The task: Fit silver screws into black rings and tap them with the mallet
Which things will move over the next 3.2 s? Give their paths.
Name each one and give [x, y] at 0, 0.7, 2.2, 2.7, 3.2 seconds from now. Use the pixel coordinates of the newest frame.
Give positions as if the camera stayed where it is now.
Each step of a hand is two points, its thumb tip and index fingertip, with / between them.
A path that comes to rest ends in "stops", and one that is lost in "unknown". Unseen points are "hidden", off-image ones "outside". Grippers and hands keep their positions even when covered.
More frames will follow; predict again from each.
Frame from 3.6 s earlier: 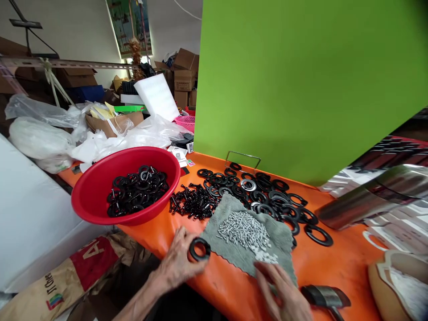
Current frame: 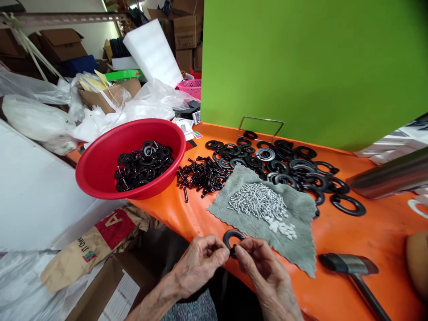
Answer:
black ring: [234, 242] [234, 242] [234, 242] [238, 247] [242, 251]
short black pin: hidden hidden hidden [267, 278] [275, 272]
left hand: [233, 250]/[227, 264] [238, 249]/[232, 259] [242, 263]/[235, 273] [241, 259]/[239, 239] [244, 270]/[250, 242]
right hand: [237, 247]/[238, 246] [259, 248]/[252, 248] [243, 254]/[247, 263] [276, 277]/[272, 274] [289, 272]/[282, 270]

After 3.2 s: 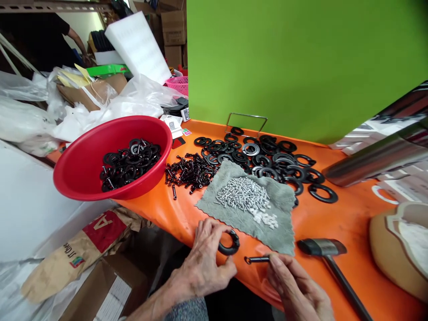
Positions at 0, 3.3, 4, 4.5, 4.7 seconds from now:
black ring: [227, 243] [238, 253] [237, 266] [206, 240] [198, 240]
short black pin: [257, 259] [230, 245] hidden hidden hidden
left hand: [228, 261]/[234, 234] [240, 248]/[237, 251] [233, 259]/[238, 268] [207, 233]/[208, 240] [198, 229]/[200, 238]

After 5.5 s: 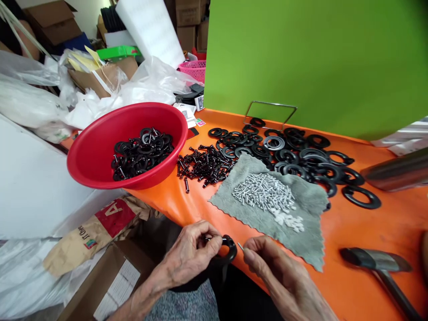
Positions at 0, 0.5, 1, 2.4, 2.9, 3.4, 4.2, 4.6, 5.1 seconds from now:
black ring: [225, 249] [225, 255] [224, 262] [240, 239] [243, 239] [238, 233] [236, 244] [234, 235] [235, 241]
mallet: [374, 260] [374, 260] [374, 260] hidden hidden [353, 263] stops
silver screw: [241, 247] hidden hidden hidden [258, 239] [258, 239] [257, 230] [259, 224] [261, 216]
left hand: [221, 239]/[222, 246] [224, 246]/[226, 248] [226, 256]/[232, 263] [246, 242]/[249, 241] [249, 243]/[252, 240] [246, 256]/[254, 229] [237, 231]/[234, 238] [238, 222]/[230, 228] [234, 232]/[231, 236]
right hand: [244, 253]/[243, 257] [240, 254]/[239, 260] [236, 276]/[233, 260] unknown

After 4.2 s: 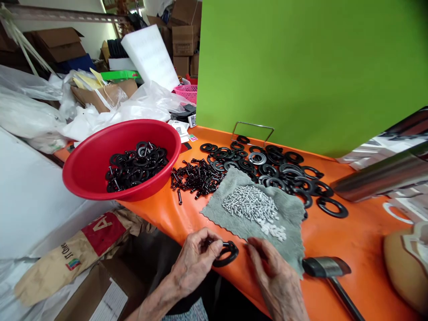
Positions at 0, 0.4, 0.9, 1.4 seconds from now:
black ring: [225, 253] [223, 244] [225, 250] [220, 272]
silver screw: [245, 240] [246, 234] [247, 226] [247, 226]
left hand: [226, 240]/[224, 248] [225, 230]/[219, 238] [222, 241]/[221, 246] [216, 266]/[217, 275]
right hand: [251, 247]/[247, 244] [255, 229]/[250, 224] [224, 262]/[224, 234] [219, 288]/[220, 258]

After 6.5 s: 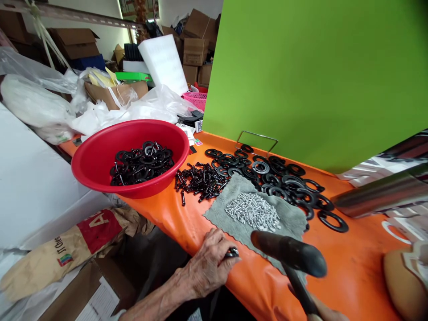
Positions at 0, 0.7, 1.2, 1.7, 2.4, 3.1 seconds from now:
black ring: [231, 254] [224, 244] [225, 250] [221, 256] [230, 266] [225, 273]
short black pin: hidden hidden hidden [221, 248] [228, 254] [226, 264]
silver screw: [236, 253] [241, 241] [239, 242] [240, 250] [241, 263] [237, 274]
left hand: [237, 258]/[238, 257] [229, 251]/[235, 238] [221, 250]/[226, 250] [222, 244]/[220, 254] [225, 256]/[225, 261] [222, 262]/[225, 268]

